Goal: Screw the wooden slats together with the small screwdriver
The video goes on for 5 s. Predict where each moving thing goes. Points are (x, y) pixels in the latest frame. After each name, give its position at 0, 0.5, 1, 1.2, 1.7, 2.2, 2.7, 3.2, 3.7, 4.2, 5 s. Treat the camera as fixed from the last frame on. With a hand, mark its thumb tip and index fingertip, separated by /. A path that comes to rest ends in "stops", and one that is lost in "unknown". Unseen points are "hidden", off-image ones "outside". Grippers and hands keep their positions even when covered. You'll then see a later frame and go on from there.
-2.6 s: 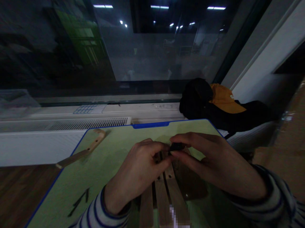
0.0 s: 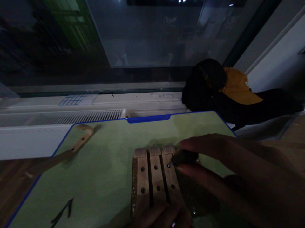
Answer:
small black screwdriver: (184, 158) (184, 155) (184, 152) (182, 151) (181, 153) (182, 153) (183, 155) stops
right hand: (187, 169)/(179, 150) (185, 165)/(179, 149) (182, 164)/(178, 145) (180, 164)/(175, 145) (182, 166)/(175, 147) (183, 166)/(177, 148) (181, 166)/(171, 141) (181, 163)/(172, 148) (179, 167)/(175, 145) (183, 164)/(173, 152) (182, 169)/(173, 148)

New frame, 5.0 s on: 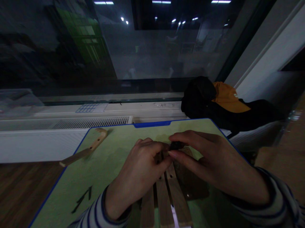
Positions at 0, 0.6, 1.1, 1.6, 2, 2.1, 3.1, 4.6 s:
right hand: (175, 154)/(169, 141) (175, 152)/(170, 143) (174, 155)/(168, 142) (175, 155)/(166, 145) (174, 155)/(166, 145) (174, 155)/(166, 145) (174, 156)/(166, 145) (175, 156)/(167, 147)

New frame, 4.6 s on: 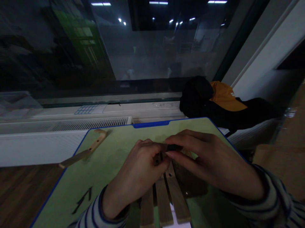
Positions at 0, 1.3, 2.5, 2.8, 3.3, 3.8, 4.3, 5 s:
left hand: (166, 158)/(169, 160) (165, 154)/(168, 160) (167, 155)/(170, 157) (167, 156)/(169, 161) (164, 160)/(171, 148) (166, 152)/(173, 148) (166, 151)/(172, 152) (167, 149)/(172, 152)

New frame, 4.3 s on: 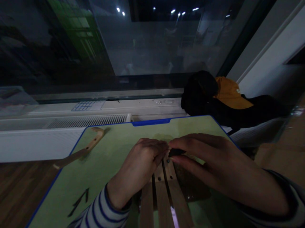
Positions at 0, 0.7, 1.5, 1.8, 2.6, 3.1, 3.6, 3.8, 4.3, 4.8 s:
left hand: (167, 152)/(174, 153) (168, 150)/(174, 153) (172, 161)/(171, 159) (172, 160)/(171, 160) (172, 158)/(173, 160) (173, 157)/(173, 160) (172, 157)/(173, 161) (172, 156)/(174, 156) stops
right hand: (179, 161)/(168, 150) (178, 160)/(168, 149) (181, 158)/(171, 144) (180, 159)/(169, 145) (179, 153)/(171, 147) stops

